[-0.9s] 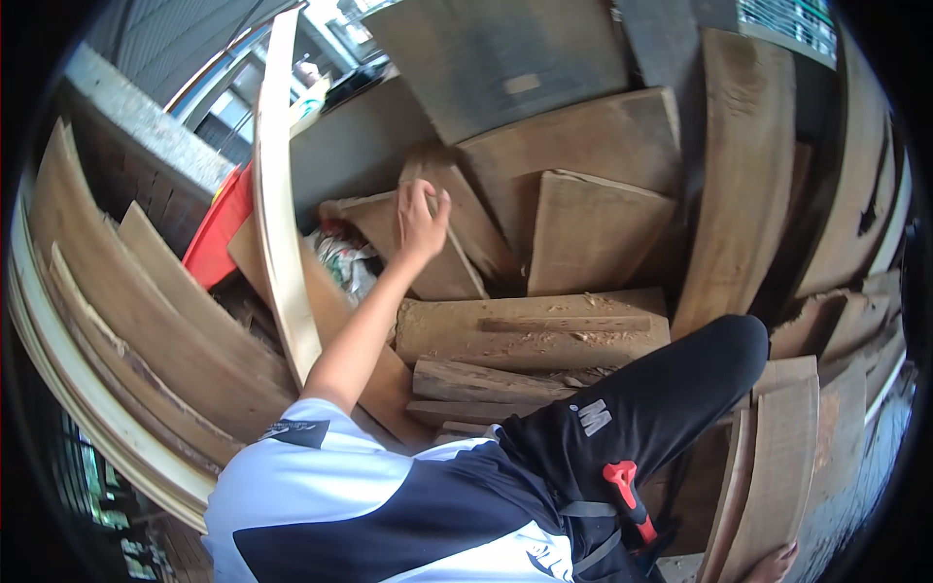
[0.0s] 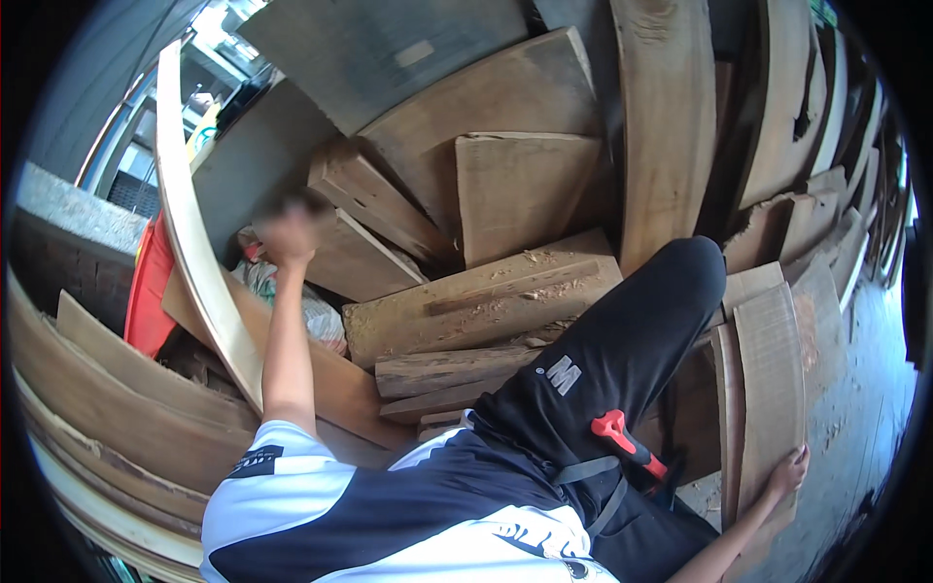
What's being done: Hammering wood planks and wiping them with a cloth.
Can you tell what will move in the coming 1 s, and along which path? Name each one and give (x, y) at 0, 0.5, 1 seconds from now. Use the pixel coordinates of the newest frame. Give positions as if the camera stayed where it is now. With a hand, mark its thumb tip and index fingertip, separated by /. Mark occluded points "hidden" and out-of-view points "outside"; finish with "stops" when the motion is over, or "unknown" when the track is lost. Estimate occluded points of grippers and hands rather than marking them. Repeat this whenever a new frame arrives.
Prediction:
left hand: (295, 206)/(299, 217) (502, 278)/(493, 256) (491, 288)/(487, 271)

